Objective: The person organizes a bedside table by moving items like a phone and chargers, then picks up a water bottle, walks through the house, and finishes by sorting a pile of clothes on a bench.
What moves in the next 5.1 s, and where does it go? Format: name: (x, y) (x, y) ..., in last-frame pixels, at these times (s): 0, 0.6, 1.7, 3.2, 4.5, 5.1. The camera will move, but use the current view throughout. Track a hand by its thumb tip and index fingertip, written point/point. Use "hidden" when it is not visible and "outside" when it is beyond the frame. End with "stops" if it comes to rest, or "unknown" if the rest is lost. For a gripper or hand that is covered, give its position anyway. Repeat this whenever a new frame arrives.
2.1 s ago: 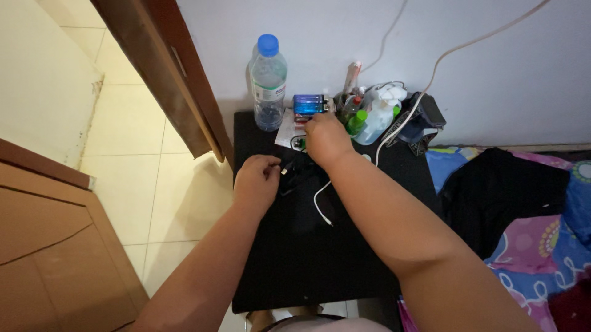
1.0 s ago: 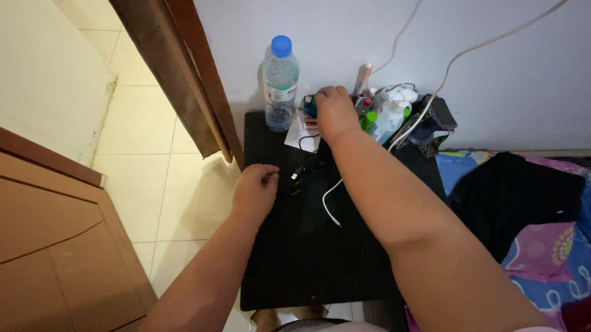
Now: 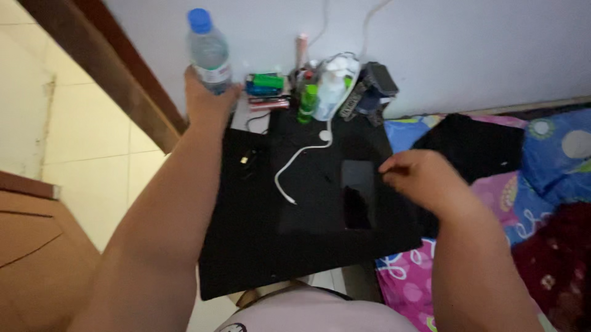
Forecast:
clear water bottle with blue cap: (211, 61) (178, 99) (219, 142) (233, 205) outside outside
black smartphone: (358, 194) (355, 184) (353, 176) (358, 180) hidden hidden
left hand: (241, 86)/(195, 62) (211, 114)/(168, 101) (253, 161)/(222, 137) (257, 235)/(237, 203) outside outside
right hand: (384, 180)/(381, 171) (342, 206)/(364, 157) (349, 136)/(348, 135) (416, 231)/(426, 229) outside outside

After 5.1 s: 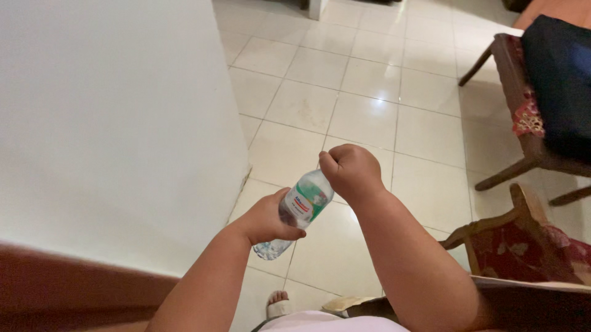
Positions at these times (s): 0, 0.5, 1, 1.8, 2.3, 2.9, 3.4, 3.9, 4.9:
clear water bottle with blue cap: (297, 208) (364, 84) (355, 6) outside outside outside outside outside outside
left hand: (301, 236)/(301, 204) (370, 100)/(366, 78) (367, 14)/(357, 7) outside outside outside outside outside outside
right hand: (323, 155)/(327, 167) (393, 53)/(396, 63) (384, 12)/(384, 16) outside outside outside outside outside outside

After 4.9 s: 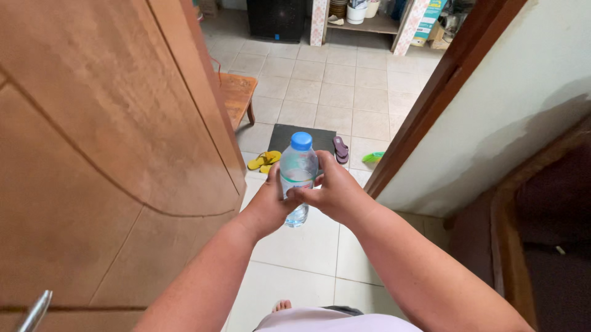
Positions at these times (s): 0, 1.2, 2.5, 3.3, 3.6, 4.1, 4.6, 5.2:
clear water bottle with blue cap: (298, 180) outside outside outside outside outside hidden hidden
left hand: (303, 195)/(290, 160) (277, 6)/(279, 8) outside outside outside outside outside (353, 18)/(350, 20)
right hand: (288, 194)/(308, 155) outside outside outside outside outside outside outside

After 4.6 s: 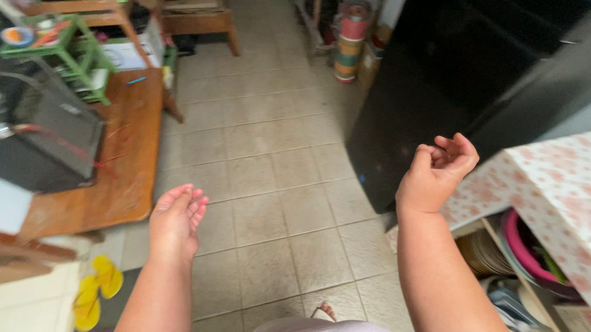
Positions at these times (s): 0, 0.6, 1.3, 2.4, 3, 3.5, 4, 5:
left hand: (188, 190)/(190, 187) outside outside unknown
right hand: (425, 146)/(456, 134) (56, 203)/(63, 199) outside outside unknown

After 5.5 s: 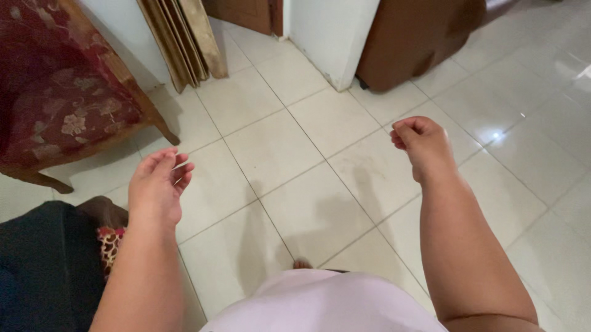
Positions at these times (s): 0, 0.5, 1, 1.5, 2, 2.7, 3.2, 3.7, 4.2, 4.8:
left hand: (171, 155)/(173, 152) (89, 88)/(94, 88) outside outside outside outside outside outside outside outside
right hand: (399, 125)/(395, 128) outside outside outside outside outside outside outside outside outside

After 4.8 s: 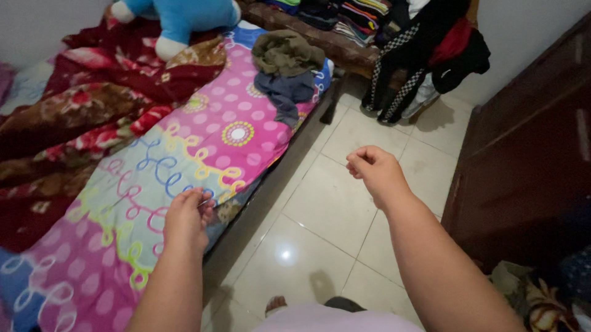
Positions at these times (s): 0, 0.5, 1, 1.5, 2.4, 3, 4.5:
olive green garment: (286, 52) (286, 52) (286, 52) (283, 51) (287, 59) (302, 70) (272, 36)
left hand: (197, 193)/(201, 190) (261, 104)/(262, 104) (252, 69)/(254, 70) (258, 45)/(260, 46) (255, 17)/(269, 21) (311, 42)/(302, 42) (257, 24)/(255, 29)
right hand: (350, 158)/(349, 161) (381, 81)/(379, 86) (347, 25)/(346, 29) (313, 27)/(313, 31) (319, 18)/(303, 15) (305, 14)/(296, 29) outside

